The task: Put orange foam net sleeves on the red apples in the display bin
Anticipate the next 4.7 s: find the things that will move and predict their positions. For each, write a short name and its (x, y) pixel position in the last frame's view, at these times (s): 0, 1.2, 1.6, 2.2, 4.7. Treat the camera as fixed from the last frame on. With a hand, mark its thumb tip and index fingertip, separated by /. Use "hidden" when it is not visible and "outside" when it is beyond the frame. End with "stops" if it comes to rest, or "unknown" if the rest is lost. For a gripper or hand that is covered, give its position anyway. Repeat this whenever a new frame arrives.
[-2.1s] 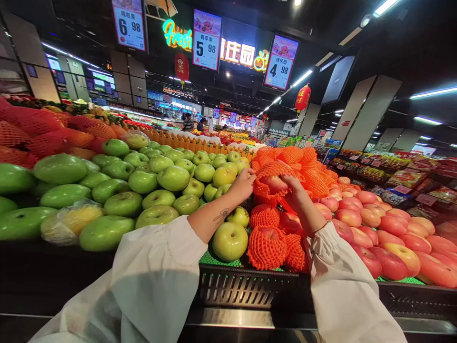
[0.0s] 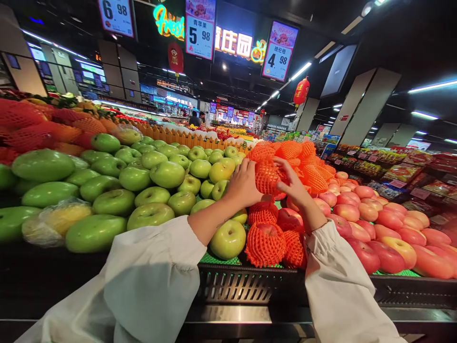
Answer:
red apple: (267, 178) (256, 185) (258, 186) hidden (270, 188)
orange foam net sleeve: (267, 177) (241, 153) (243, 154) (269, 172) hidden
left hand: (270, 197)/(258, 167) (264, 192)/(248, 161) (265, 192)/(249, 163) (268, 185)/(267, 184) (258, 196)/(273, 174)
right hand: (274, 182)/(271, 162) (276, 196)/(280, 182) (276, 191)/(283, 181) (284, 187)/(297, 175) (276, 193)/(275, 169)

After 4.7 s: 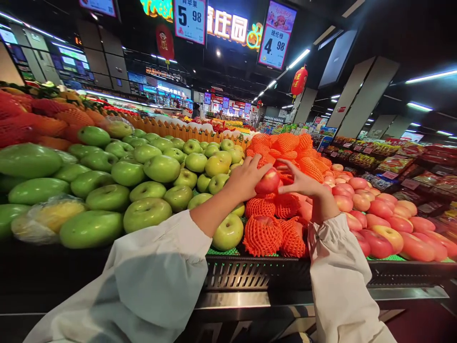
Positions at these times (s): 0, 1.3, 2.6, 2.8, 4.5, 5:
orange foam net sleeve: (285, 178) (274, 179) (268, 173) (263, 174) (269, 175) (271, 176)
left hand: (255, 189)/(271, 167) (271, 178)/(271, 162) (261, 160)/(254, 157) (259, 155)/(253, 153) (262, 158)/(264, 176) (269, 160)/(258, 170)
right hand: (273, 186)/(272, 162) (260, 189)/(256, 174) (280, 169)/(273, 159) (268, 179)/(259, 177) (279, 162)/(269, 164) (270, 175)/(266, 166)

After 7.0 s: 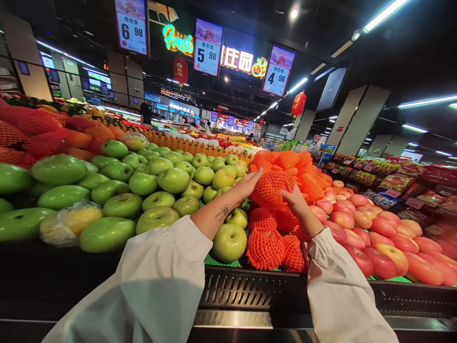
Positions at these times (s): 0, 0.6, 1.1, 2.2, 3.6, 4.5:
red apple: (272, 191) (270, 188) (272, 188) (275, 178) (271, 188) (273, 194)
orange foam net sleeve: (272, 190) (270, 186) (272, 187) (275, 177) (271, 188) (275, 193)
left hand: (269, 169)/(268, 180) (270, 181)/(269, 181) (267, 180)/(263, 185) (275, 174)/(267, 177) (271, 210)/(268, 172) (265, 211)/(275, 173)
right hand: (273, 190)/(276, 189) (279, 181)/(283, 183) (283, 182)/(285, 175) (282, 180)/(282, 181) (272, 184)/(269, 186) (291, 206)/(305, 209)

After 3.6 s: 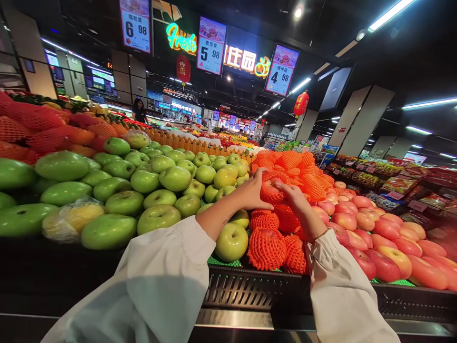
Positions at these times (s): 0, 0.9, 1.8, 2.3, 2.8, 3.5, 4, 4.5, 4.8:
red apple: (273, 188) (275, 193) (275, 206) (268, 176) (265, 171) (289, 185) (293, 183) (355, 190) (347, 241)
orange foam net sleeve: (273, 188) (276, 192) (276, 206) (270, 175) (266, 170) (289, 185) (293, 182) (356, 188) (345, 240)
red apple: hidden hidden (334, 255) (316, 199) (280, 196) (277, 197) (274, 198) (275, 196) (275, 195)
left hand: (273, 210)/(270, 172) (267, 211)/(277, 173) (271, 227)/(278, 194) (277, 194)/(264, 160) (275, 187)/(257, 160) (274, 193)/(298, 174) (284, 211)/(279, 181) (281, 213)/(274, 188) (280, 213)/(273, 188)
right hand: (274, 184)/(271, 186) (292, 206)/(307, 209) (327, 263)/(337, 241) (307, 202)/(322, 190) (274, 195)/(282, 187) (270, 200)/(296, 174) (284, 193)/(300, 176) (343, 202)/(371, 187) (340, 255)/(356, 223)

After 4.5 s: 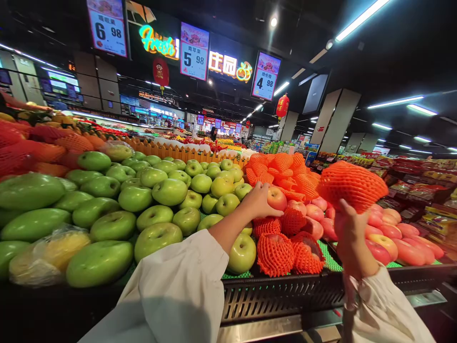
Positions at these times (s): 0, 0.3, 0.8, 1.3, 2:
red apple: (350, 189) (345, 236) (332, 250) (331, 254) hidden
orange foam net sleeve: (351, 187) (344, 235) (331, 250) (331, 255) hidden
red apple: (274, 199) (275, 199) (273, 200) (275, 201) (283, 218)
left hand: (282, 216)/(272, 191) (281, 216)/(271, 191) (280, 216)/(270, 193) (281, 217)/(272, 192) (290, 238)/(284, 209)
right hand: (339, 201)/(361, 184) (340, 249)/(350, 217) (332, 265)/(324, 232) (323, 241)/(317, 214) (295, 192)/(295, 191)

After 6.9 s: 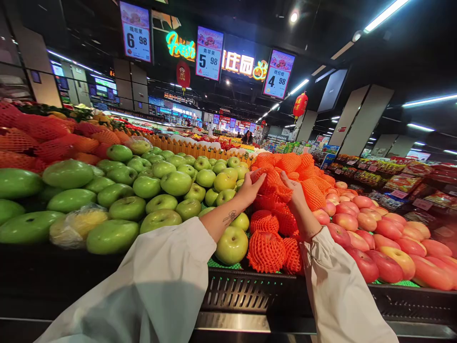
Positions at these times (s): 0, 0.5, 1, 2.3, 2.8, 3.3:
red apple: (269, 187) (274, 194) (268, 182) (262, 176) (260, 183) (260, 181)
orange foam net sleeve: (275, 184) (284, 186) (274, 178) (269, 176) (267, 181) (268, 183)
left hand: (265, 174)/(260, 173) (277, 180)/(271, 183) (264, 169)/(264, 173) (263, 165)/(252, 165) (261, 181)/(252, 167) (270, 187)/(255, 172)
right hand: (280, 172)/(281, 187) (289, 174)/(290, 175) (273, 180)/(273, 175) (272, 189)/(270, 179) (265, 189)/(270, 175) (262, 199)/(269, 170)

